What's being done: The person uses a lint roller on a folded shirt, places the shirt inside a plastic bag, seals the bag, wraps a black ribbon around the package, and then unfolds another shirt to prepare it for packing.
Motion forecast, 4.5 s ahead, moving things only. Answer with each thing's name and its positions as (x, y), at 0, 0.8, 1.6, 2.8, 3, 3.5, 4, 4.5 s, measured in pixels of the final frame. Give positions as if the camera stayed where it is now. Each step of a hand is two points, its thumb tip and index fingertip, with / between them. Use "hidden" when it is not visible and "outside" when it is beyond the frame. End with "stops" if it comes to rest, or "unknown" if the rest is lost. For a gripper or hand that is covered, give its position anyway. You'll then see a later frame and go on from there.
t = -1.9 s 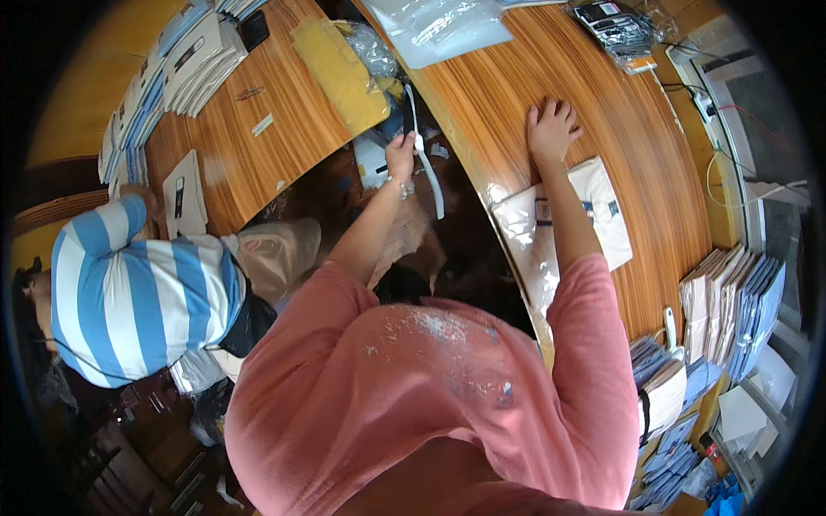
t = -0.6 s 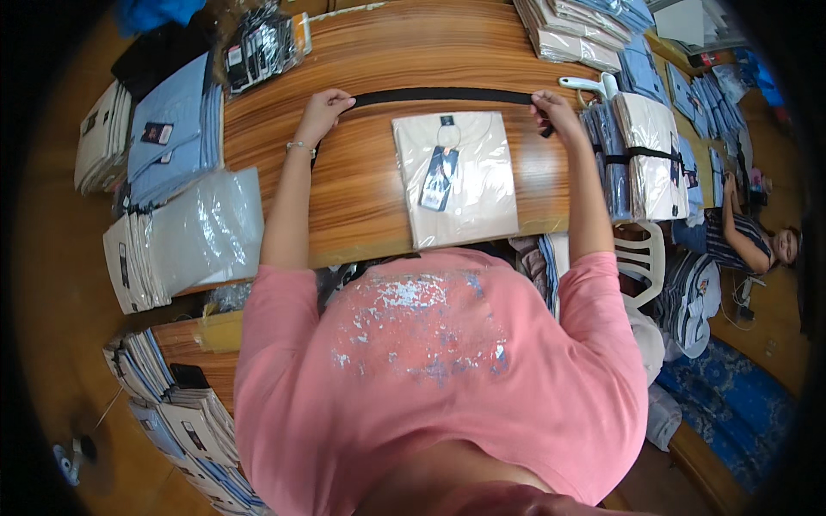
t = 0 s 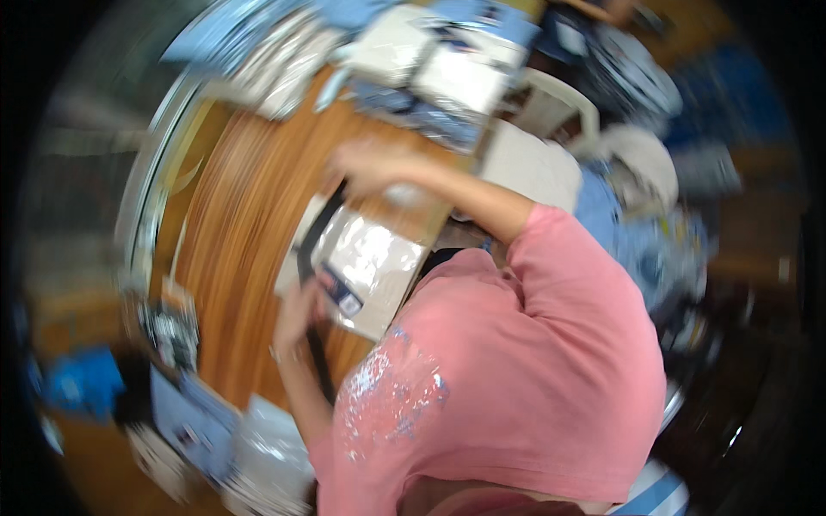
black ribbon: (314, 235) (389, 298) (389, 273) (403, 342) (395, 305) (419, 367) (424, 372) (420, 375)
left hand: (315, 280)/(325, 289) (395, 294)/(382, 301) (388, 267)/(373, 281) (393, 338)/(377, 355) (388, 310)/(389, 317) (406, 368)/(392, 380) (416, 377)/(401, 395) (409, 384)/(399, 391)
right hand: (340, 208)/(330, 196) (401, 306)/(403, 297) (404, 280)/(408, 269) (425, 351)/(423, 336) (404, 327)/(399, 312) (445, 370)/(446, 354) (462, 372)/(467, 358) (454, 369)/(452, 356)

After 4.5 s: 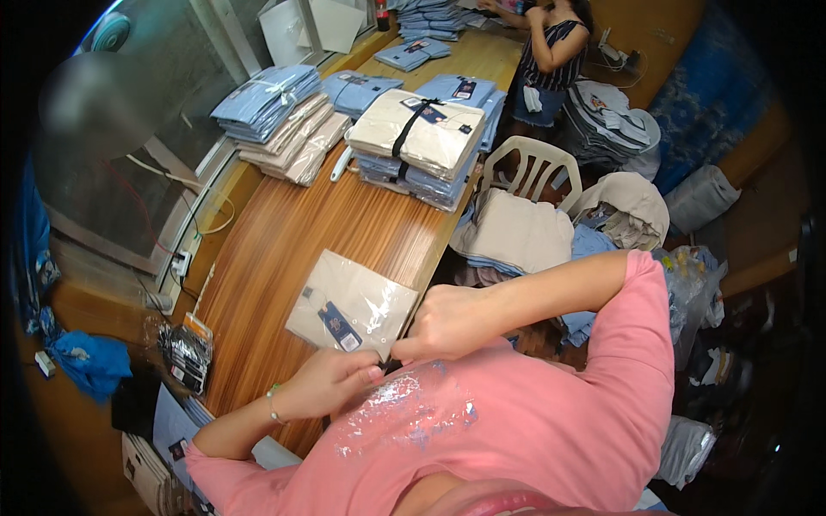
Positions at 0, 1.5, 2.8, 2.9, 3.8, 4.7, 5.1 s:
black ribbon: (388, 365) (313, 341) (322, 373) (323, 373) (329, 368) (327, 362) (338, 362)
small thread snips: hidden (357, 164) (305, 316) (303, 342) (291, 347) (347, 258) (332, 192)
left hand: (378, 373)/(372, 385) (343, 351)/(337, 344) (310, 352)/(290, 325) (308, 346)/(287, 317) (318, 340)/(299, 306) (316, 340)/(282, 311) (330, 340)/(303, 308)
right hand: (419, 360)/(417, 348) (336, 174)/(355, 154) (321, 296)/(327, 295) (326, 325)/(332, 330) (313, 327)/(322, 329) (341, 239)/(337, 232) (318, 288)/(296, 276)

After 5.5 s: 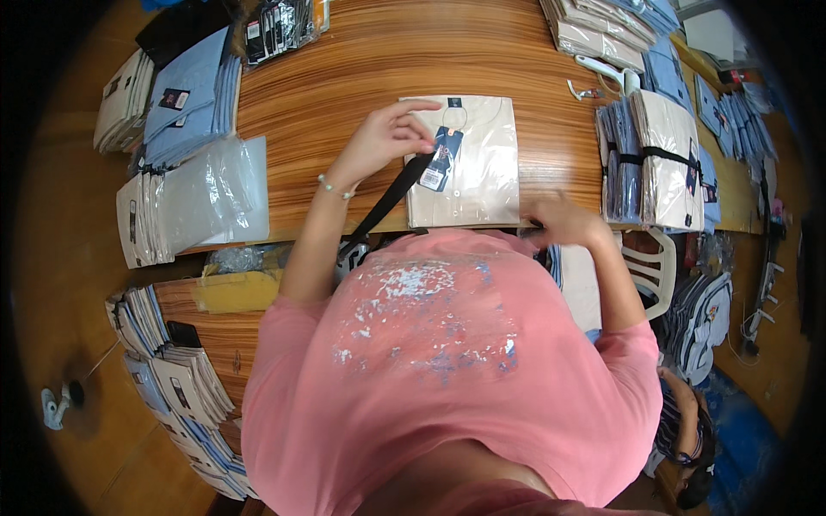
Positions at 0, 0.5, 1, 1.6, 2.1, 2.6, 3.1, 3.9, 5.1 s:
black ribbon: (398, 191) (436, 145) (444, 95) (372, 152) (354, 163) (342, 166) (344, 171) (378, 158) (385, 145)
small thread snips: (583, 93) (583, 93) (583, 93) (600, 93) (574, 91) (344, 223) (318, 228) (355, 217) (597, 96)
left hand: (430, 148)/(440, 110) (345, 197)/(347, 200) (359, 116)/(349, 120) (341, 161)/(336, 167) (304, 190)/(298, 186) (303, 188)/(294, 182) (303, 196)/(292, 194) (296, 199)/(275, 182) (362, 132)/(358, 151)
right hand: (515, 220)/(504, 194) (573, 89)/(561, 88) (542, 112)/(546, 106) (567, 83)/(575, 83) (567, 102)/(568, 93) (344, 189)/(339, 205) (317, 187)/(315, 201) (339, 179)/(335, 174) (555, 137)/(553, 134)

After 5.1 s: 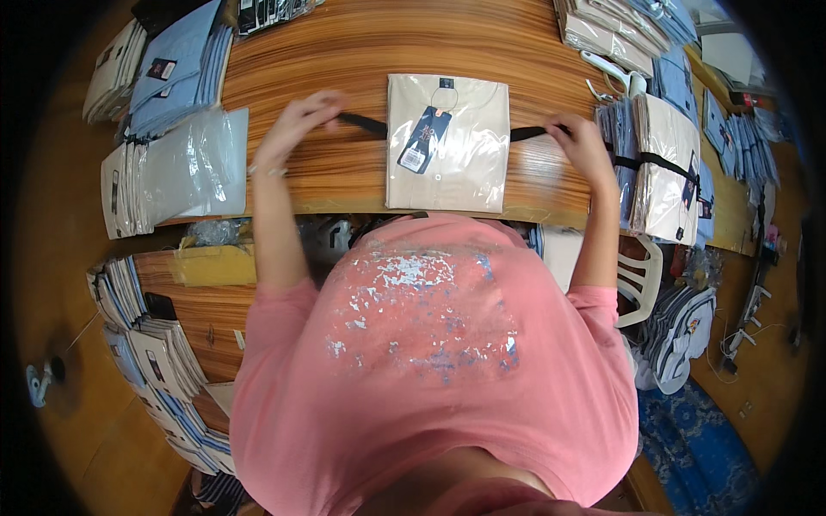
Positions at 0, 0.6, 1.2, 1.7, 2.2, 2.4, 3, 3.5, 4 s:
black ribbon: (365, 124) (409, 129) (465, 123) (462, 130) (460, 130) (463, 135) (481, 136) (487, 142) (491, 147)
left hand: (343, 109)/(337, 128) (461, 137)/(468, 116) (469, 125)/(456, 123) (462, 127)/(451, 126) (462, 129)/(454, 129) (456, 134)/(449, 129) (493, 148)/(491, 142) (489, 135)/(484, 135) (484, 142)/(482, 134)
right hand: (549, 130)/(547, 126) (477, 114)/(460, 95) (486, 126)/(483, 120) (475, 144)/(478, 141) (478, 133)/(480, 125) (499, 137)/(504, 137) (498, 145)/(500, 144) (495, 155)/(494, 160) (499, 139)/(497, 127)

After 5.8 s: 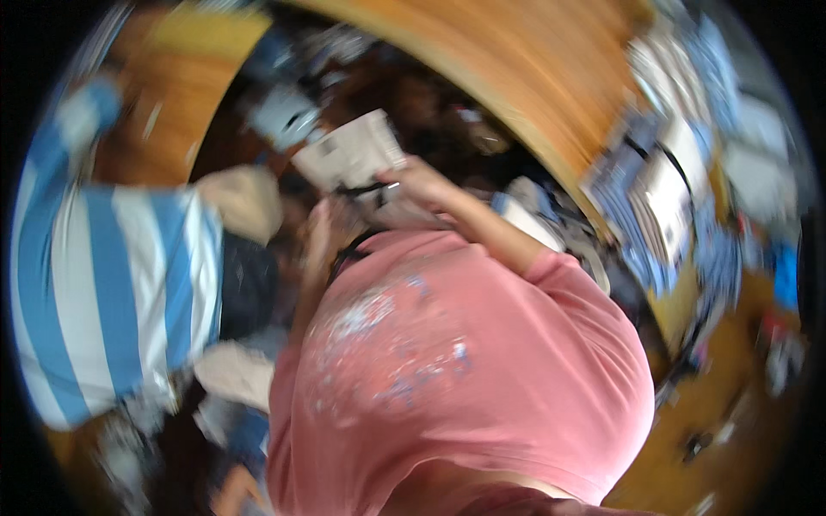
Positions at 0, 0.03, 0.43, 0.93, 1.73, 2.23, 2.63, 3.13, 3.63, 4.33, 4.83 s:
black ribbon: (365, 191) (359, 195) (544, 134) (680, 164) (691, 163) stops
folded cream shirt in plastic bag: (361, 174) (356, 177) (548, 124) (664, 169) (680, 179) stops
loose cream long-sleeved shirt: (581, 173) (581, 173) (581, 173) (581, 173) (581, 173) (539, 311) (533, 301) (518, 295) (543, 327) (612, 377) (606, 355)
left hand: (319, 205)/(321, 201) (318, 209)/(324, 205) (387, 94)/(422, 72) (666, 151)/(660, 122) (661, 170)/(675, 169) (586, 287)/(590, 294) (534, 258)/(537, 259) (527, 262)/(528, 266) (561, 301)/(564, 302) (598, 330)/(599, 327) (551, 299)/(555, 297)
right hand: (371, 178)/(363, 170) (369, 182)/(361, 171) (622, 172)/(605, 151) (696, 185)/(695, 192) (483, 254)/(485, 255) (456, 304)/(454, 301) (523, 293)/(526, 291) (522, 268)/(519, 266) (540, 283)/(537, 284) (581, 357)/(580, 354) (539, 327)/(541, 329)

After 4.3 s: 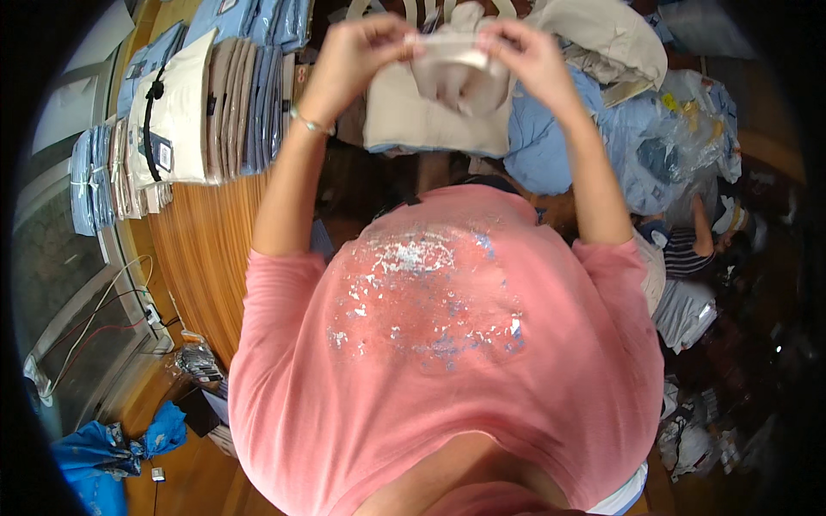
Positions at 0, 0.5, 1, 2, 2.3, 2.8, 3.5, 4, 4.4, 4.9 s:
loose cream long-sleeved shirt: (454, 67) (439, 86) (429, 86) outside outside (340, 223) (111, 182) (214, 294) (253, 286) (272, 283)
left hand: (418, 50)/(414, 42) (426, 106)/(421, 98) (435, 124)/(432, 120) outside (344, 24)/(338, 25) (279, 312)/(272, 301) (96, 388)/(98, 387) (250, 359)/(242, 368) (306, 346)/(287, 354) (290, 348)/(280, 356)
right hand: (479, 46)/(477, 40) (472, 100)/(475, 91) (473, 108)/(461, 95) unknown

